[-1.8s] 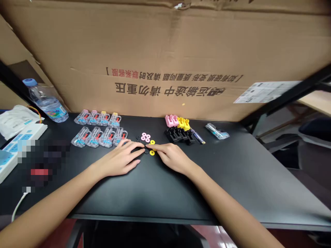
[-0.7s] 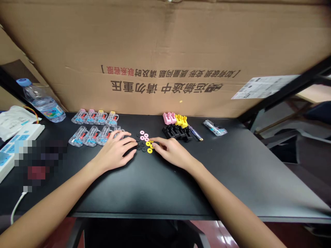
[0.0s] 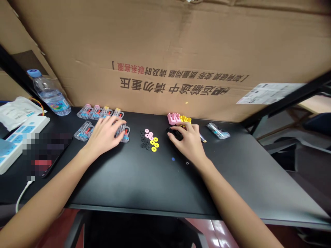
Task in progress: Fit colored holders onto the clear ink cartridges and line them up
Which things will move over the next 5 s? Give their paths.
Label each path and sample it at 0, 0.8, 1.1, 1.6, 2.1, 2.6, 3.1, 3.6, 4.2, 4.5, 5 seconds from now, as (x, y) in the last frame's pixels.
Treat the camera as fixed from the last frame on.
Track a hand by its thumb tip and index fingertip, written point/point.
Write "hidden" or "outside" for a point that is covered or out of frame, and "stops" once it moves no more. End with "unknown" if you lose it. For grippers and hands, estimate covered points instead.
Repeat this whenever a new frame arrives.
black plastic holder: (175, 134) (155, 142) (145, 146) (139, 143) (139, 143) (140, 143) (143, 138) (147, 144) (146, 141) (145, 141) (145, 147)
small black ring: (148, 148) hidden hidden hidden (147, 146) (147, 147) (157, 139) (151, 143) (148, 143) (144, 146) (146, 147)
left hand: (123, 130)/(126, 124) (146, 151)/(146, 134) (146, 155)/(148, 136) (138, 149)/(143, 135) (138, 149)/(142, 135) (139, 150)/(143, 135) (138, 129)/(152, 146) (143, 134)/(153, 148) (146, 142)/(145, 133) (143, 141)/(147, 135) (131, 131)/(134, 128)
right hand: (170, 132)/(170, 129) (157, 134)/(157, 137) (149, 138)/(148, 141) (148, 147)/(148, 147) (148, 148)/(148, 148) (149, 149)/(149, 150) (157, 139)/(156, 137) (152, 143)/(151, 140) (149, 147)/(148, 142) (153, 144)/(153, 137) (151, 145)/(146, 141)

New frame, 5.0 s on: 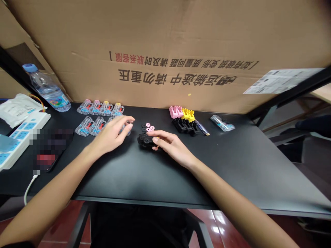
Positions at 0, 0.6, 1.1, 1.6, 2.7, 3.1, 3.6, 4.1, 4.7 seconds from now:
black plastic holder: (146, 141) (151, 135) (155, 137) (157, 135) (154, 137) (160, 131) (150, 133) (154, 128) (159, 128)
clear ink cartridge: (126, 127) (124, 129) (127, 129) (141, 133) (141, 133) (146, 130) (143, 127) (145, 123) (146, 124)
small black ring: (147, 141) hidden hidden hidden hidden hidden (147, 129) (151, 127) (155, 128)
left hand: (132, 125)/(134, 122) (129, 135)/(131, 117) (132, 139)/(134, 117) (146, 149)/(142, 116) (147, 144)/(144, 118) (145, 138)/(141, 118) (145, 136)/(134, 135) (142, 136)/(130, 134) (141, 133)/(129, 134)
right hand: (152, 138)/(147, 135) (152, 143)/(150, 128) (154, 137)/(159, 137) (154, 134)/(157, 134) (149, 139)/(160, 137) (154, 136)/(163, 133) (160, 139)/(150, 136) (160, 130)/(162, 122) (165, 126)/(173, 125)

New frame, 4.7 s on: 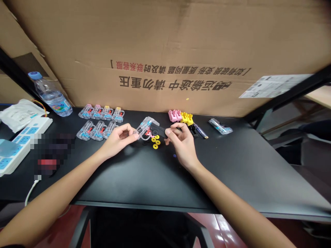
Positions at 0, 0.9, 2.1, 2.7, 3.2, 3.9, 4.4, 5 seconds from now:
black plastic holder: (159, 132) (147, 133) (161, 122) (163, 118) stops
black plastic holder: (178, 129) (178, 129) hidden hidden (179, 128) (159, 137) (139, 141) (136, 140)
clear ink cartridge: (146, 128) (143, 128) (157, 120) (157, 116) stops
clear ink cartridge: (110, 130) (110, 130) (110, 130) (110, 130) (114, 133) (122, 137) (119, 127) (119, 127)
small black ring: (155, 132) (146, 130) hidden hidden hidden hidden hidden hidden
left hand: (141, 137)/(129, 138) (145, 141)/(134, 146) (145, 150)/(148, 142) (145, 151)/(148, 150) (128, 132)/(129, 133) (138, 140)/(137, 130) (141, 151)/(141, 132) (139, 150)/(139, 131)
right hand: (165, 130)/(172, 129) (153, 140)/(153, 140) (167, 128)/(161, 124) (172, 125)/(165, 124) (185, 122)/(182, 120) (161, 132)/(165, 136) (152, 131)/(154, 134) (152, 148)/(148, 151)

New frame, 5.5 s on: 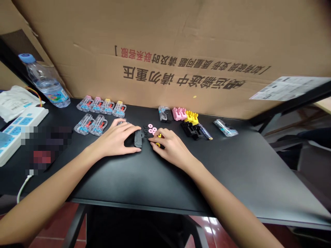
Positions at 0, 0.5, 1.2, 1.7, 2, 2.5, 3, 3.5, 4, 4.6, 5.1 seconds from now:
black plastic holder: (138, 139) (137, 139) (138, 138) (137, 138) (137, 139) (139, 140) (139, 141) (138, 138) (141, 131) (143, 136) (140, 140)
left hand: (140, 150)/(142, 130) (140, 149)/(141, 129) (139, 149)/(141, 129) (139, 149)/(141, 129) (140, 148)/(141, 129) (141, 150)/(142, 130) (140, 151)/(143, 132) (137, 145)/(143, 129) (141, 142)/(142, 121) (141, 147)/(146, 125) (140, 150)/(145, 131)
right hand: (153, 142)/(147, 142) (156, 138)/(147, 138) (152, 139)/(145, 137) (153, 139)/(145, 136) (151, 139)/(146, 138) (157, 144)/(157, 144) (157, 141)/(153, 142) (151, 144)/(150, 146) (148, 147)/(145, 146) (151, 145)/(146, 145) (150, 139)/(148, 137)

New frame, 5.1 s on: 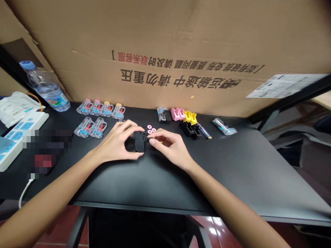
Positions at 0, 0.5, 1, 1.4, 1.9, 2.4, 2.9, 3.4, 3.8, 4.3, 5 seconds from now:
black plastic holder: (139, 141) (141, 143) (143, 144) (143, 141) (143, 141) (147, 140) (149, 142) (154, 137) (157, 137) (157, 136) (156, 133)
clear ink cartridge: (121, 124) (121, 124) (121, 124) (121, 124) (121, 124) (121, 124) (121, 124) (122, 131) (121, 130) (124, 133) (132, 132)
left hand: (140, 152)/(144, 132) (143, 154)/(144, 134) (144, 155)/(147, 134) (143, 151)/(146, 130) (143, 151)/(144, 131) (146, 153)/(145, 129) (145, 154)/(147, 129) (125, 126)/(128, 122) (129, 136)/(127, 121) (130, 143)/(127, 121) (137, 140)/(139, 114)
right hand: (149, 140)/(147, 138) (147, 142)/(145, 142) (146, 141)/(149, 134) (149, 139)/(150, 134) (150, 137)/(147, 134) (152, 134)/(146, 131) (149, 137)/(145, 132) (153, 133)/(155, 129) (155, 131)/(154, 129) (155, 130)/(150, 126) (149, 135)/(151, 141)

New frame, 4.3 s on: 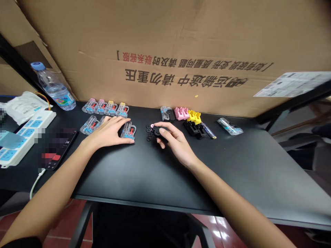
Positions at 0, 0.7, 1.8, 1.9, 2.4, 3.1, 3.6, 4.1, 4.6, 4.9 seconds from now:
clear ink cartridge: (128, 132) (137, 130) (144, 129) (144, 129) (144, 128) (144, 129) stops
left hand: (134, 141)/(131, 120) (140, 139)/(143, 113) (146, 140)/(145, 121) (146, 140)/(145, 120) (146, 140)/(145, 120) (147, 141)/(146, 120) (147, 141)/(146, 120) (146, 139)/(146, 120) stops
right hand: (158, 128)/(153, 125) (152, 133)/(154, 140) (151, 136)/(149, 132) (151, 135)/(149, 132) (151, 136)/(151, 135) (149, 137)/(150, 134) (151, 136)/(150, 133) (151, 136)/(150, 132) (150, 137)/(151, 134) (151, 136)/(151, 131)

